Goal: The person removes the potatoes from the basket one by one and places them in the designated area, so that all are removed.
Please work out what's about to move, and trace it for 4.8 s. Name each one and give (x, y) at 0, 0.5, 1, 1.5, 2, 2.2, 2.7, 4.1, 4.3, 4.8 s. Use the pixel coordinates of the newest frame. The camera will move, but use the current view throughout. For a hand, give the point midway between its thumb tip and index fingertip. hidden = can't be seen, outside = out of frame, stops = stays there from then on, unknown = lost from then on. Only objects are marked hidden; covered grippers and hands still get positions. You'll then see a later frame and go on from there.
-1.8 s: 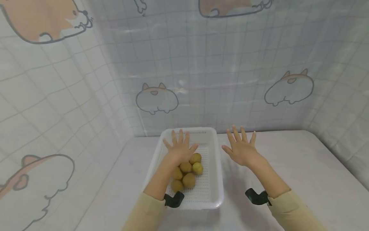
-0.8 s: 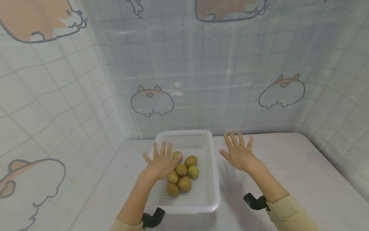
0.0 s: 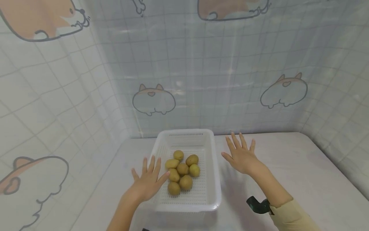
left hand: (158, 167) (153, 175) (149, 186) stops
right hand: (221, 146) (222, 147) (221, 148) (218, 148) (212, 145) (208, 145) (194, 152) (161, 157) (159, 159) (159, 166)

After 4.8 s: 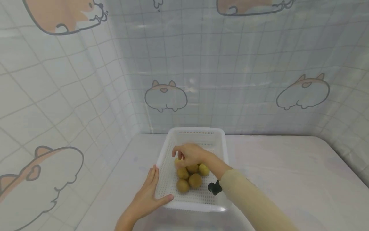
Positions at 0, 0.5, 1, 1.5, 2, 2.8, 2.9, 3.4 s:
oval yellow potato: (183, 173) (183, 173) (181, 172) (181, 173) (180, 161) (181, 144) (182, 142) (185, 138)
right hand: (169, 163) (174, 171) (176, 176) (179, 177) (175, 164) (174, 145) (175, 144) (178, 141)

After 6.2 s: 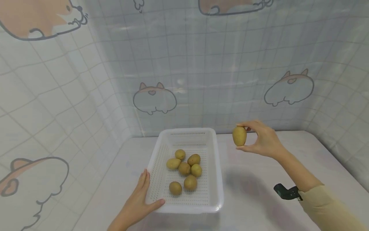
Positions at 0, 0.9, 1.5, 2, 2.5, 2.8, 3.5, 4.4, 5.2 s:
oval yellow potato: (239, 136) (248, 141) (244, 146) (238, 149) (234, 152) (234, 153) (230, 153) stops
right hand: (235, 138) (243, 143) (238, 148) (233, 151) (230, 155) (229, 155) (224, 154) (229, 152) (231, 149)

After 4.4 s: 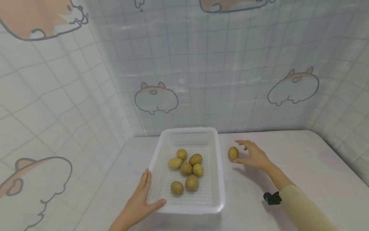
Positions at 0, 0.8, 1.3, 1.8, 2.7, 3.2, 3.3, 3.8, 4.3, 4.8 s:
right hand: (231, 152) (233, 150) (227, 148) (219, 147) (194, 152) (181, 155) (178, 156) (168, 157) (158, 162) (158, 169)

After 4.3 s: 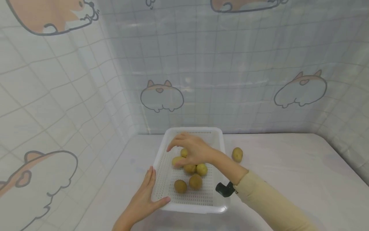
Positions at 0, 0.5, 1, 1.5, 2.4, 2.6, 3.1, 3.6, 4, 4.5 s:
round brownish potato: (180, 186) (180, 186) (180, 186) (180, 186) (181, 187) (179, 186) (175, 170) (185, 152) (192, 151) (200, 149)
right hand: (165, 160) (163, 166) (165, 174) (168, 185) (176, 194) (174, 191) (168, 174) (177, 156) (184, 153) (192, 152)

